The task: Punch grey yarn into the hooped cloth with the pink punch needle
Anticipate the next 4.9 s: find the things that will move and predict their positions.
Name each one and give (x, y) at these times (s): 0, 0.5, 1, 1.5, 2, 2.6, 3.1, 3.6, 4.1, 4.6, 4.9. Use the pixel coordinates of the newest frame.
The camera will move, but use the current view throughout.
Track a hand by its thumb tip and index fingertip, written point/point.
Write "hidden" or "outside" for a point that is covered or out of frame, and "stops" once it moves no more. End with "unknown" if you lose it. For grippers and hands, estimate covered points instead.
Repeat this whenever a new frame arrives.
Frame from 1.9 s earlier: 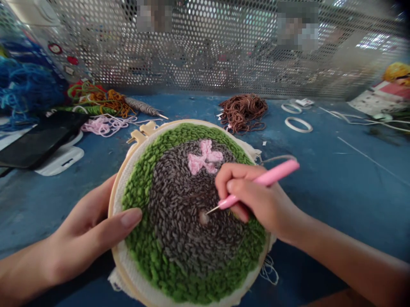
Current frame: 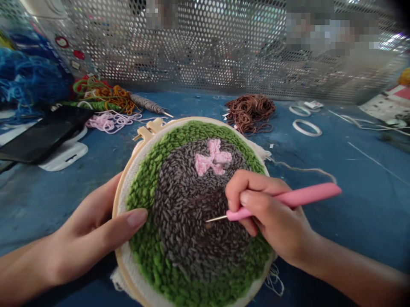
pink punch needle: (282, 202) (280, 237) (284, 198) (287, 193) (277, 194) (279, 188) (262, 215) (260, 256) (282, 191) (280, 181) (279, 183)
left hand: (151, 218)/(158, 167) (147, 208)/(161, 162) (147, 211)/(162, 166) (147, 214)/(164, 171) (143, 223)/(158, 165) (144, 216)/(157, 163) (149, 218)/(159, 164) (151, 217)/(160, 165) (148, 213)/(160, 167) (152, 220)/(160, 164) (150, 221)/(161, 165)
right hand: (230, 201)/(232, 219) (221, 217)/(222, 238) (240, 196)/(242, 216) (245, 192)/(248, 212) (236, 195)/(238, 212) (239, 189)/(242, 206) (220, 213)/(221, 230) (216, 220)/(212, 235) (241, 193)/(245, 210) (242, 186)/(247, 204) (240, 186)/(243, 203)

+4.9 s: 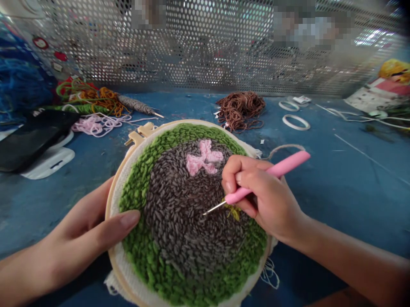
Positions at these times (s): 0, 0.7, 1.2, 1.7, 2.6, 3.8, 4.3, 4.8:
wooden embroidery hoop with stitched cloth: (189, 216) (190, 217) (188, 216) (189, 214) (189, 215) (189, 226) (194, 226) (193, 225)
pink punch needle: (265, 178) (266, 180) (259, 202) (261, 234) (273, 171) (268, 173) (262, 176) (253, 178)
left hand: (139, 224)/(150, 167) (145, 219)/(151, 168) (137, 221)/(149, 166) (132, 229)/(145, 168) (135, 229)/(152, 176) (144, 228)/(170, 194) (143, 224)/(165, 192) (144, 223)/(168, 191)
right hand: (229, 183)/(231, 200) (233, 183)/(238, 197) (217, 206)/(221, 224) (215, 216)/(219, 231) (239, 175)/(244, 190) (231, 177)/(236, 193) (226, 178)/(228, 196) (218, 182)/(217, 197)

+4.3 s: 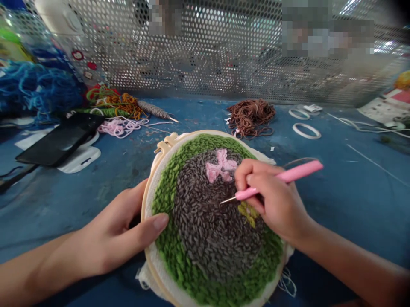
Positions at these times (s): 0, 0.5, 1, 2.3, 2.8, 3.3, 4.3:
pink punch needle: (277, 181) (267, 182) (256, 221) (270, 175) (270, 174) (267, 175) (255, 226)
left hand: (169, 217)/(187, 190) (170, 216)/(190, 189) (170, 214)/(189, 187) (169, 211)/(186, 181) (169, 210)/(185, 177) (174, 206)/(187, 175) (171, 212)/(186, 179)
right hand: (241, 181)/(244, 197) (233, 184)/(232, 198) (224, 197)/(222, 207) (239, 175)/(239, 189) (237, 175)/(237, 189) (234, 176)/(235, 189) (213, 207)/(210, 217)

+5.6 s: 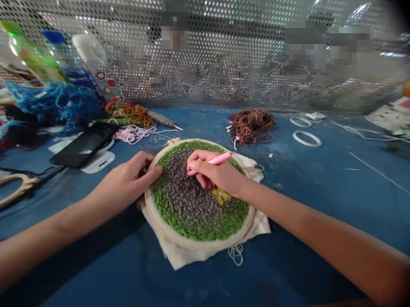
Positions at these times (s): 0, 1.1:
left hand: (162, 169)/(159, 168) (191, 175)/(192, 178)
right hand: (188, 165)/(192, 174) (199, 159)/(200, 168)

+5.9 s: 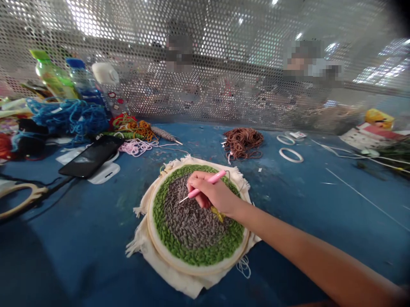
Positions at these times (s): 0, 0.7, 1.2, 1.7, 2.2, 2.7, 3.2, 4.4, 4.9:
pink punch needle: (205, 185) (205, 185) (211, 187) (210, 188) (208, 188) (201, 170) (191, 167) (199, 179) (199, 179)
yellow utility knife: hidden hidden (170, 167) (207, 181) (243, 199) (208, 213) (201, 209) (217, 206) (211, 208)
right hand: (189, 182)/(193, 194) (187, 183)/(192, 194) (191, 187)/(195, 203) (197, 183)/(192, 191) (233, 203)/(227, 199) (205, 217)/(208, 213) (206, 211)/(207, 209) (211, 210)/(214, 209) (207, 211)/(209, 207)

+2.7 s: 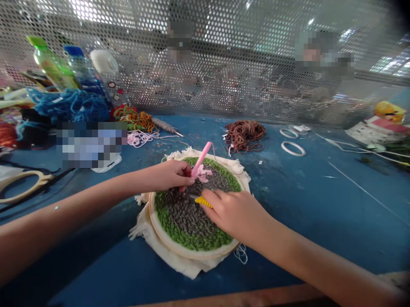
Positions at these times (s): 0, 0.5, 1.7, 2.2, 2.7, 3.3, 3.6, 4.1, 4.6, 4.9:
pink punch needle: (201, 160) (190, 158) (197, 169) stops
yellow utility knife: (206, 202) (200, 198) (215, 195) (210, 197) (206, 196) (200, 197) (196, 203) (200, 190) (212, 202) (207, 200)
left hand: (197, 182)/(189, 184) (196, 181)/(190, 184) (183, 177)/(190, 178) (181, 186)/(182, 194) unknown
right hand: (203, 205)/(206, 202) (204, 200)/(206, 199) (209, 198)/(212, 198) (206, 200)/(208, 196) (202, 195)/(210, 201) (198, 197)/(207, 202) (202, 206)/(205, 202) (199, 190)/(207, 201) (208, 204)/(216, 204) (201, 202)/(212, 202)

